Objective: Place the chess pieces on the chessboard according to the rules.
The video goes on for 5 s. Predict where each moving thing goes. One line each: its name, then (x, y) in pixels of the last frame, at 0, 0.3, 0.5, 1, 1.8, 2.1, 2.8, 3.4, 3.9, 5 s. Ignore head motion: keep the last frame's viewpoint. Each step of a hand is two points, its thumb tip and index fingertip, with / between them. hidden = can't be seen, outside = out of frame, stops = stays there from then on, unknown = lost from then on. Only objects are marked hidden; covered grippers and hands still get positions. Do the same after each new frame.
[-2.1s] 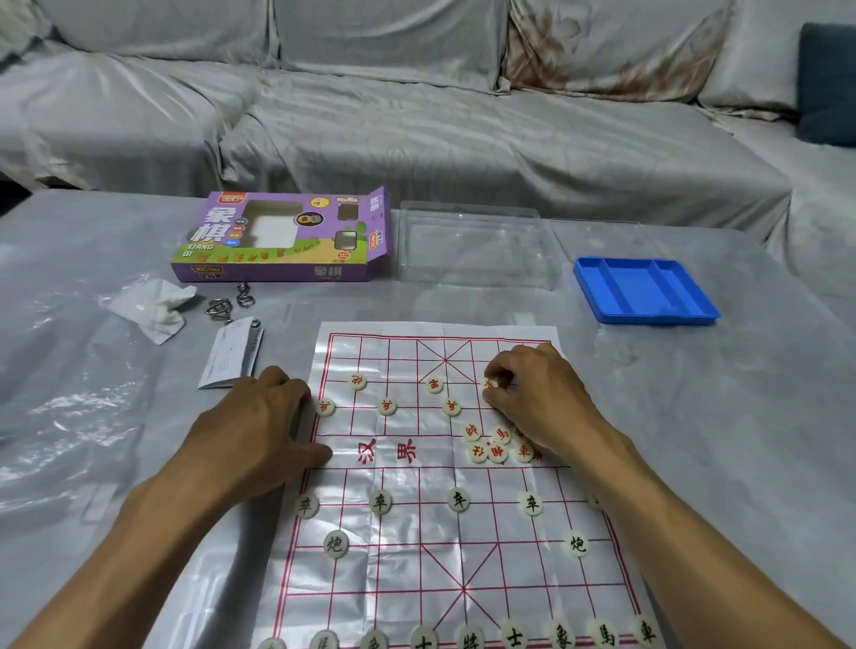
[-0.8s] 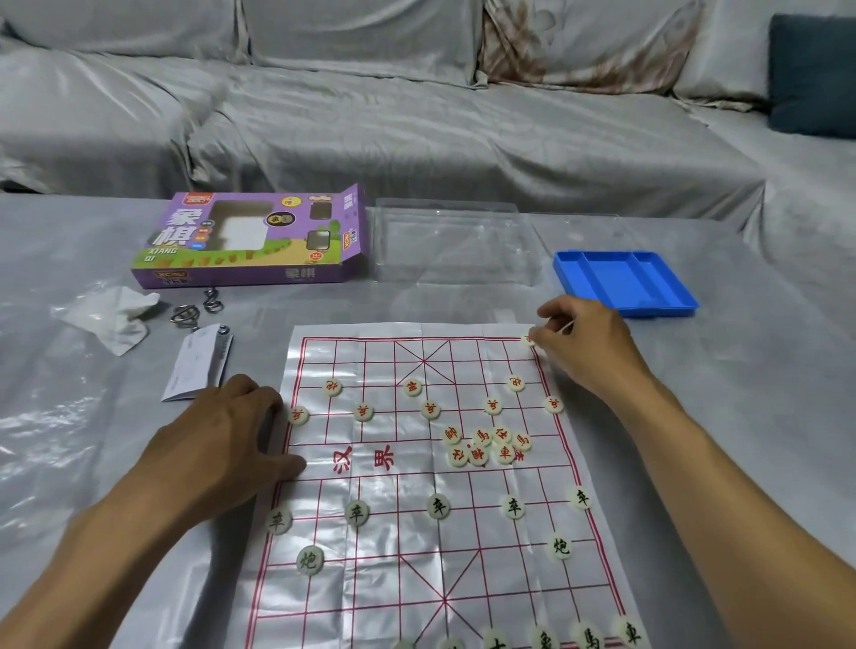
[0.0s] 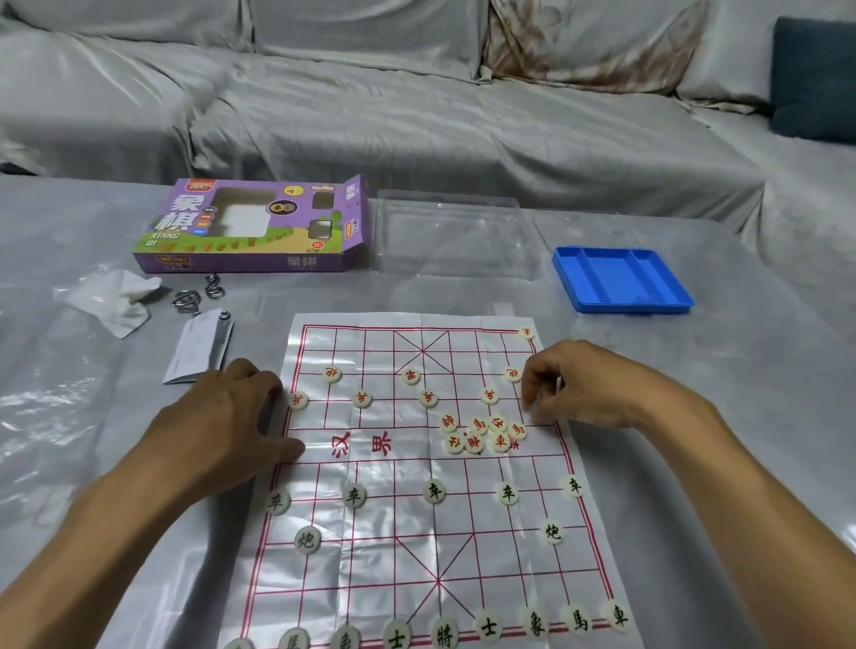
red elephant chess piece: (412, 376) (412, 376) (412, 376) (412, 376) (412, 376) (412, 376) (412, 376) (412, 376) (412, 375) (533, 409)
right hand: (527, 410)/(520, 402) (508, 396)/(511, 395) (510, 399)/(510, 395) (493, 404)/(479, 379) (483, 425)/(469, 409) (475, 424)/(464, 408) (442, 449)/(451, 428) (477, 381)/(476, 379) (403, 375)/(401, 357) (521, 419)/(518, 399)

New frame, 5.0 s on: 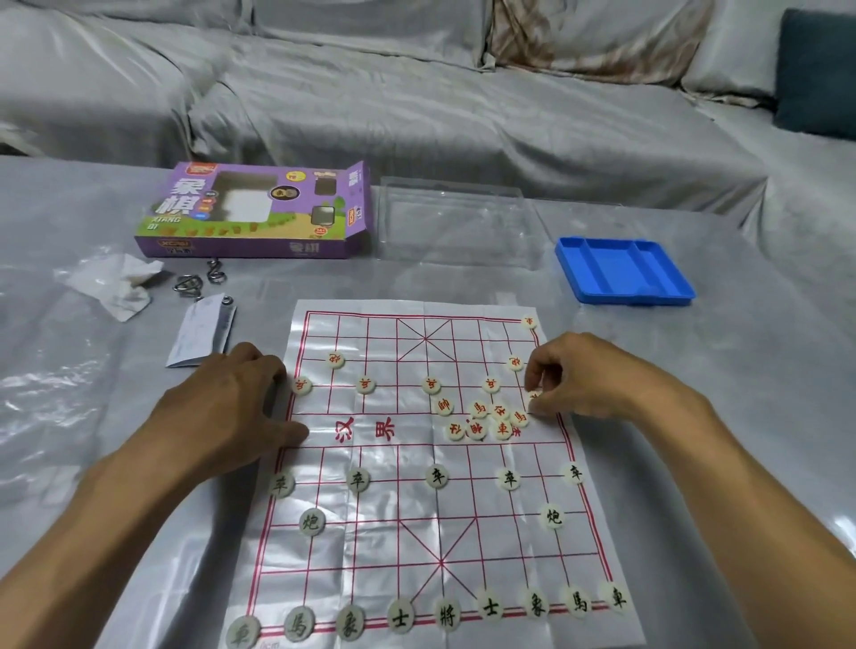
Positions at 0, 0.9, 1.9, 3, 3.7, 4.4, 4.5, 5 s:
red horse chess piece: (520, 418) (516, 407) (493, 325) (503, 324) stops
right hand: (524, 406)/(521, 387) (508, 419)/(506, 394) (484, 330)/(484, 314) (503, 318)/(498, 287) (533, 415)/(527, 395) (525, 424)/(518, 398) (524, 423)/(517, 400) (521, 418)/(516, 394)

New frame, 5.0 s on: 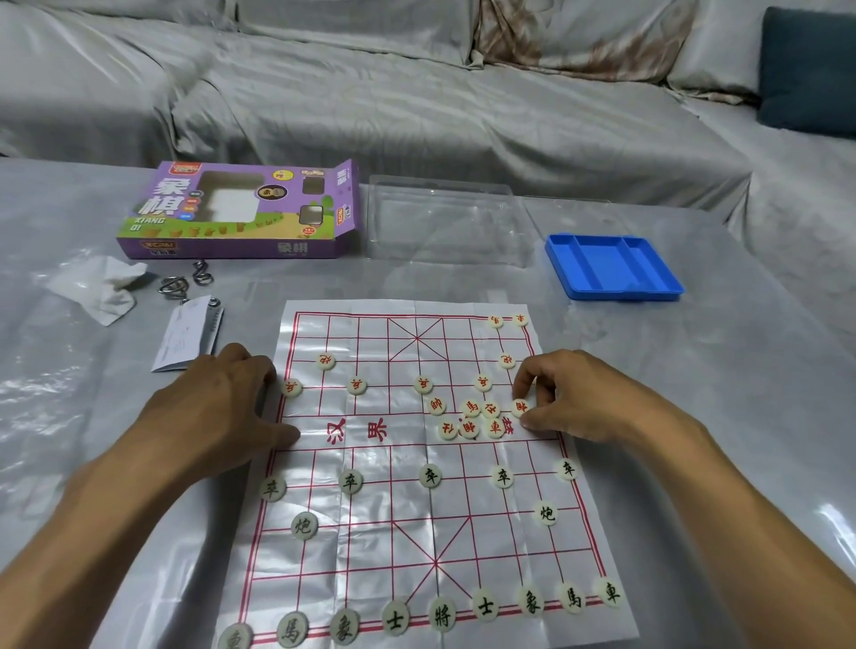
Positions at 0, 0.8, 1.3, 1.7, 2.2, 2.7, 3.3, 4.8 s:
red elephant chess piece: (522, 408) (501, 357) (469, 317) stops
red advisor chess piece: (491, 409) (491, 409) (491, 409) (491, 409) (491, 409) (495, 411) (446, 317) (443, 317)
right hand: (513, 416)/(508, 392) (497, 368)/(492, 346) (464, 323)/(464, 305) (490, 369)/(493, 360) (499, 415)/(474, 402) (490, 421)/(482, 398) (441, 320)/(446, 302) (484, 382)/(475, 354)

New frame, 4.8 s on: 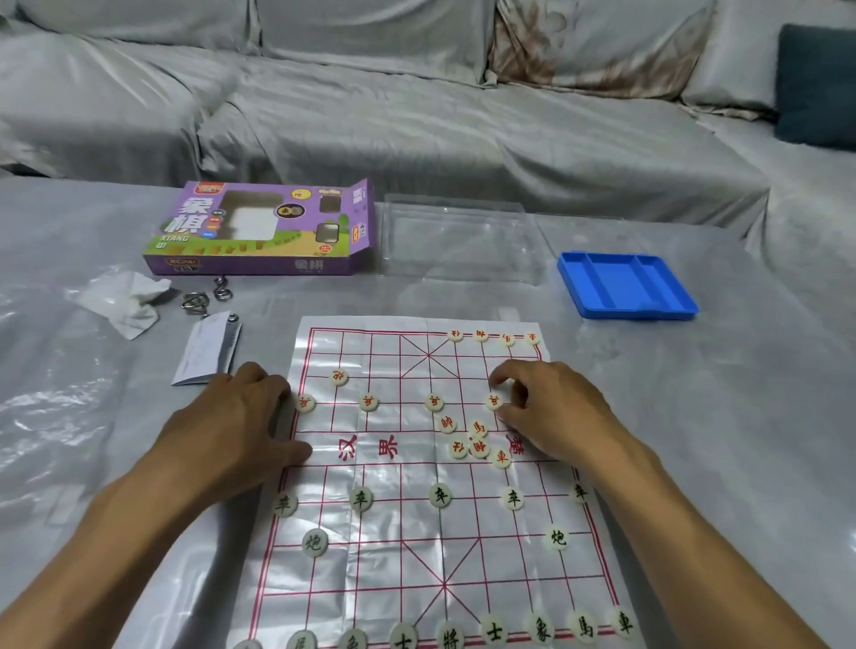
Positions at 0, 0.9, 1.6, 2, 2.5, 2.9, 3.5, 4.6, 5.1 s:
red elephant chess piece: (479, 447) (479, 447) (479, 447) (478, 446) (479, 425) (462, 370) (372, 330) stops
right hand: (495, 401)/(486, 372) (483, 431)/(462, 414) (486, 435)/(476, 419) (476, 452)/(466, 433) (472, 432)/(471, 411) (455, 376)/(455, 356) (369, 335)/(367, 318) (504, 410)/(496, 396) (500, 428)/(487, 411)

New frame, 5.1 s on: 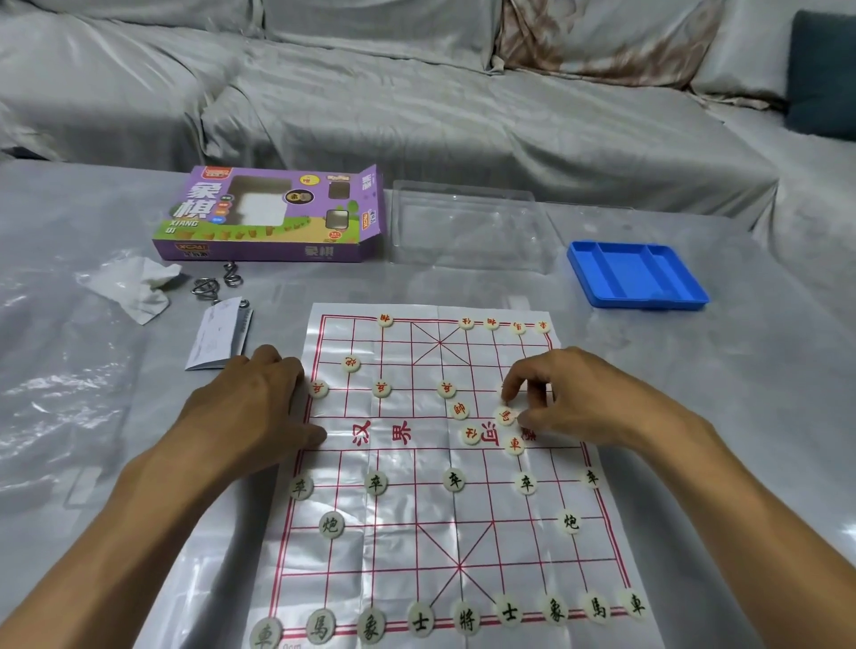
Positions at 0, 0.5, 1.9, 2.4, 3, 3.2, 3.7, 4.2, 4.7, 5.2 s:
red general chess piece: (457, 411) (462, 408) (438, 320) stops
red advisor chess piece: (471, 435) (471, 435) (471, 435) (471, 435) (471, 435) (474, 437) (435, 336) (408, 320) stops
red chariot chess piece: (515, 446) (515, 446) (515, 446) (515, 446) (515, 446) (515, 446) (515, 446) (515, 446) (513, 444) (476, 378)
right hand: (513, 415)/(500, 398) (448, 402)/(463, 392) (438, 323)/(436, 303) (496, 431)/(492, 404) (476, 430)/(484, 403) (465, 437)/(465, 416) (432, 341)/(428, 321) (408, 321)/(400, 297) (505, 434)/(529, 428) (468, 389)/(466, 372)

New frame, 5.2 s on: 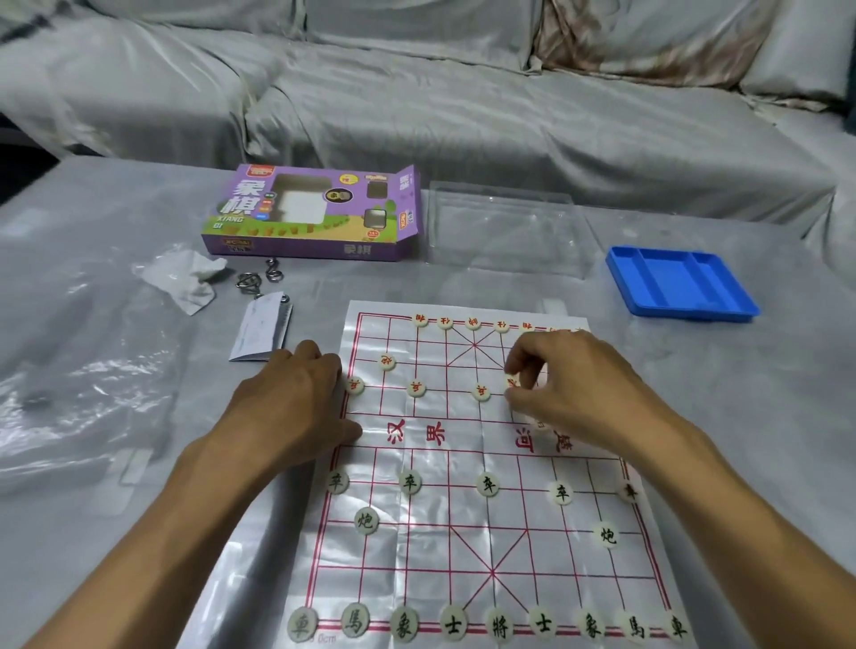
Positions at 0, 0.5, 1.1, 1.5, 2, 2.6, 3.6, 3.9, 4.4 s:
red chariot chess piece: (512, 381) (431, 357) (366, 308) (361, 315) stops
red horse chess piece: (540, 422) (540, 422) (540, 422) (540, 422) (540, 422) (537, 424) (420, 322) (392, 314) (387, 316)
right hand: (504, 392)/(503, 375) (428, 360)/(422, 349) (364, 310)/(355, 287) (371, 304)/(367, 275) (549, 426)/(537, 396) (537, 435)/(532, 414) (416, 331)/(420, 315) (392, 321)/(393, 304) (537, 332)/(539, 320)

